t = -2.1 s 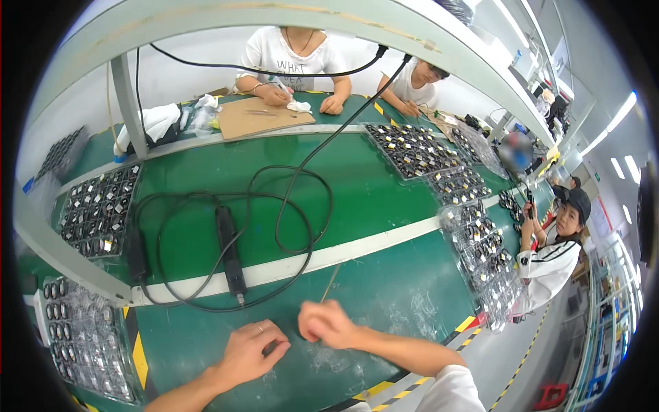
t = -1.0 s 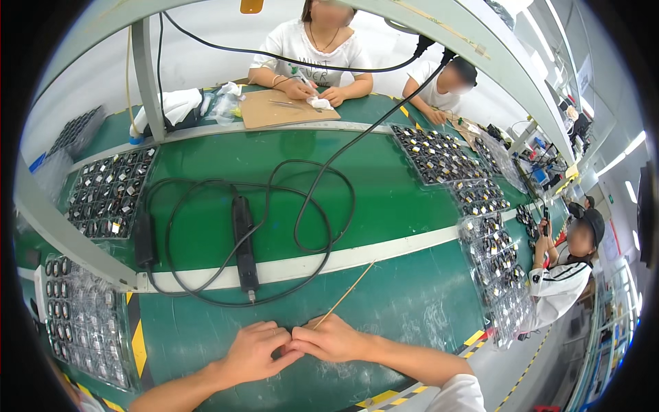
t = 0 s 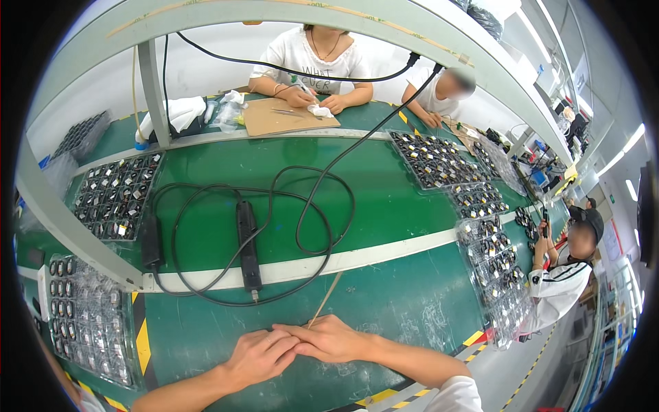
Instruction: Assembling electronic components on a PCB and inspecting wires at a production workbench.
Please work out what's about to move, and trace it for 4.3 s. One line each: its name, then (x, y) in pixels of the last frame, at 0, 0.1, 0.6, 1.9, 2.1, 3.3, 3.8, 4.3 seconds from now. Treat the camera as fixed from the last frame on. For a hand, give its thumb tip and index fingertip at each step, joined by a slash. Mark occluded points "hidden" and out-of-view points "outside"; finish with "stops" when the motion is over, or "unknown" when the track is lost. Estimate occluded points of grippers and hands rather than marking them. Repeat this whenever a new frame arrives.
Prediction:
right hand: (292, 349)/(278, 326) (293, 348)/(278, 324) (292, 347)/(295, 339) (301, 342)/(300, 340) (302, 341)/(300, 339) (303, 342)/(302, 340) (303, 340)/(303, 338) (299, 340)/(297, 336)

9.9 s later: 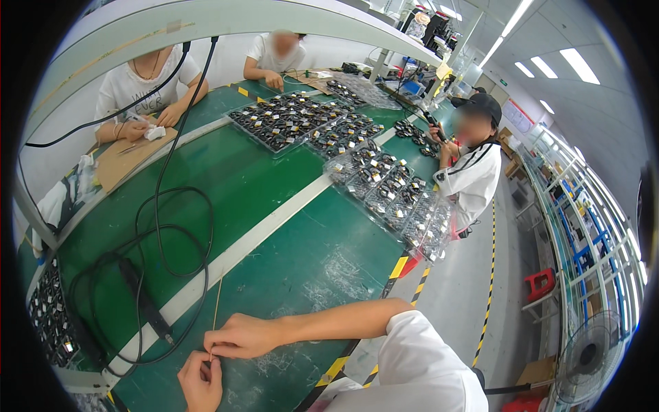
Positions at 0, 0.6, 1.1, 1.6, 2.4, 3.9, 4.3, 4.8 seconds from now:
thin wooden stick: (216, 314) (224, 312) (222, 310) (225, 307) (238, 306) (253, 201) (260, 201) (262, 200)
left hand: (214, 361)/(211, 364) (211, 359)/(214, 363) (213, 360)/(214, 364) (213, 359)/(213, 363) (234, 358)/(229, 356) (233, 366)/(226, 370) (238, 365)/(231, 369) (239, 362)/(233, 366)
right hand: (217, 354)/(217, 351) (216, 353)/(220, 352) (217, 354)/(221, 352) (218, 354)/(217, 351) (234, 341)/(226, 339) (242, 237)/(247, 251) (248, 238)/(253, 251) (250, 238)/(254, 250)

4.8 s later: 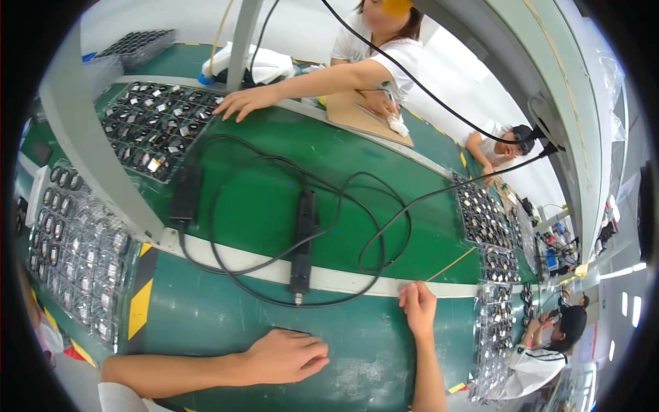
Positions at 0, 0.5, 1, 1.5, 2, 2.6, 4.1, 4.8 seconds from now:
thin wooden stick: (444, 270) (433, 268) (429, 264) (428, 265) (422, 264) (418, 264) (416, 315) (430, 272)
black electric screwdriver cable: (305, 240) (305, 240) (297, 235) (295, 245) (288, 252) (281, 250) (294, 266) (297, 267)
left hand: (325, 362)/(314, 360) (317, 356)/(308, 356) (227, 219)/(217, 197) (244, 249)/(225, 213) (240, 246)/(223, 211) (232, 245)/(221, 211) (193, 276)/(194, 236) (306, 380)/(323, 364)
right hand: (410, 284)/(401, 293) (402, 285)/(393, 294) (400, 283)/(392, 291) (397, 285)/(389, 292) (395, 284)/(388, 289) (394, 286)/(388, 290) (399, 283)/(389, 288) (396, 291)/(390, 286)

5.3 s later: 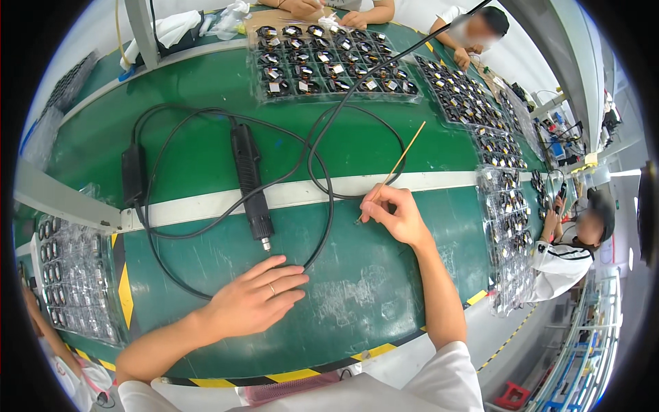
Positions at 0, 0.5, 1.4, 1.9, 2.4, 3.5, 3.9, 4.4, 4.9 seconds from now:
thin wooden stick: (394, 168) (392, 167) (355, 194) (354, 188) (350, 182) (384, 186) (386, 189) (422, 163) (426, 199)
black electric screwdriver cable: (253, 192) (252, 189) (250, 185) (244, 183) (242, 185) (251, 193) (251, 194) (252, 192) (256, 195)
right hand: (365, 206)/(366, 210) (364, 204)/(365, 208) (347, 222)/(356, 216) (346, 222)/(354, 217) (347, 224)/(355, 218) (355, 224)/(362, 218) (355, 224)/(362, 218) (372, 195)/(367, 196) (378, 188)/(365, 185)

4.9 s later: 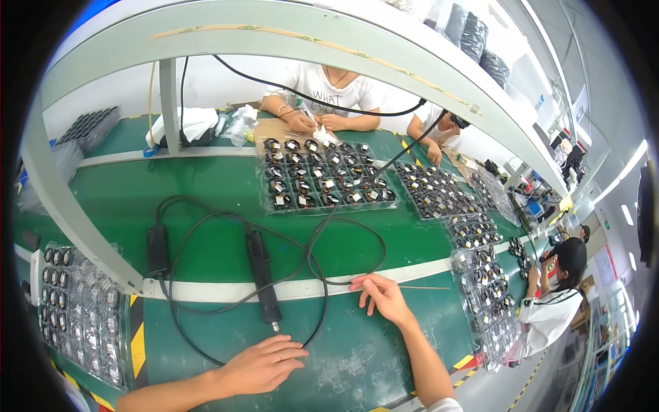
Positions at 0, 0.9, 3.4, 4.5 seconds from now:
thin wooden stick: (405, 287) (406, 283) (408, 285) (344, 359)
left hand: (290, 372)/(300, 367) (282, 358)/(294, 353) outside outside
right hand: (364, 283)/(354, 281) (360, 284)/(353, 280) (364, 281)/(353, 278) (314, 350)/(313, 343)

